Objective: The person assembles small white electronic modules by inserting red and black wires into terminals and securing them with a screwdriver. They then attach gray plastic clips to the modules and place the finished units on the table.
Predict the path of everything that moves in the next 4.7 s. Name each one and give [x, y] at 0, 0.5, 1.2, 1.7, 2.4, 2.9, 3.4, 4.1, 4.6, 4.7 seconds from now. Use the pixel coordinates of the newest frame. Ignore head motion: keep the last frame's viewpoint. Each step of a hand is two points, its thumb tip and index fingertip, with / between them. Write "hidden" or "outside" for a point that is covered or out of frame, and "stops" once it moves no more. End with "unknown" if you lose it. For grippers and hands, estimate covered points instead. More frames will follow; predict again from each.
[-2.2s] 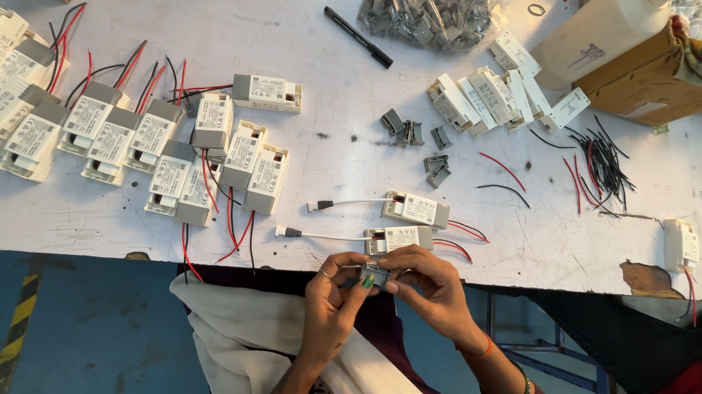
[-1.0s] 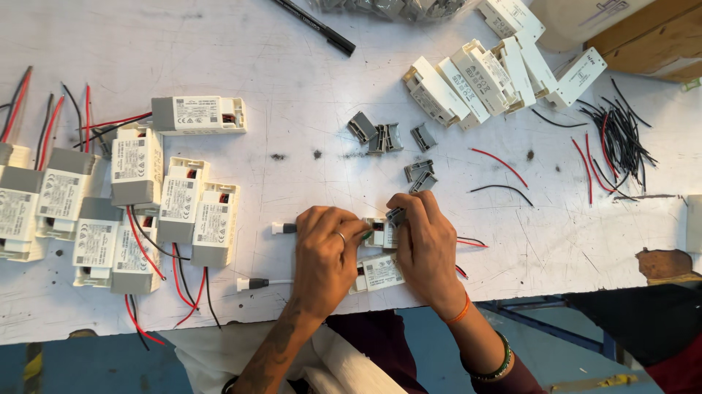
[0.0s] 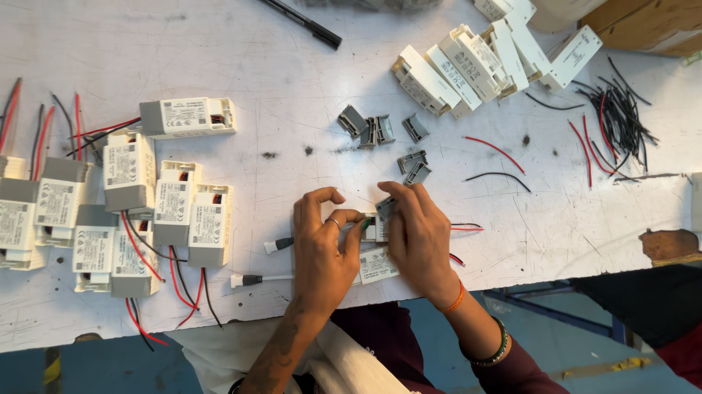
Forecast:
white module with white connector cable: [378, 265] [378, 265] [379, 268] [377, 270] [373, 283] [377, 290] [394, 276] [261, 109] outside outside
gray plastic clip: [385, 206] [385, 254] [373, 266] [363, 267] [366, 275] [376, 259] [388, 242] [239, 80] hidden hidden
left hand: [363, 225]/[359, 216] [366, 246]/[373, 232] [334, 277]/[343, 266] [337, 275]/[344, 263] [337, 289]/[345, 277] [368, 285]/[363, 241] [372, 301]/[331, 262] [258, 105]/[255, 82] [203, 19]/[194, 6] [263, 77]/[263, 61]
right hand: [399, 211]/[386, 186] [391, 266]/[387, 241] [384, 280]/[363, 252] [366, 286]/[357, 254] [366, 295]/[357, 260] [363, 285]/[357, 262] [392, 260]/[381, 236] [393, 149]/[390, 129] [400, 184]/[397, 168] [385, 160]/[385, 140]

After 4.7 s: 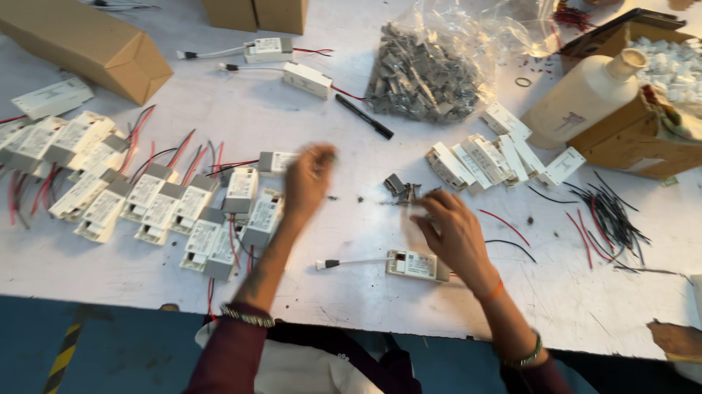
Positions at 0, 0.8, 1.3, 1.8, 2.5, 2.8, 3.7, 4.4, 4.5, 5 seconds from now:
white module with white connector cable: [417, 266] [418, 272] [413, 277] [408, 280] [408, 287] [409, 290] [407, 295] [401, 300] [398, 304] [404, 309]
gray plastic clip: [394, 184] [441, 245] [437, 250] [406, 262] [409, 240] [406, 243] [398, 295] [394, 300] [392, 303] [395, 306]
left hand: [337, 148]/[339, 139] [375, 271]/[386, 262] [371, 280]/[380, 267] [374, 286]/[386, 273] [389, 316]/[393, 301] [376, 300]/[383, 291] [383, 296]/[386, 292] [379, 304]/[383, 294] [382, 320]/[378, 285] [397, 328]/[392, 270]
right hand: [413, 219]/[415, 204] [451, 250]/[450, 248] [445, 266]/[429, 240] [411, 277]/[396, 251] [414, 255]/[415, 222] [409, 258]/[407, 225] [407, 307]/[390, 283] [388, 317]/[386, 290] [393, 316]/[388, 291] [391, 323]/[394, 290]

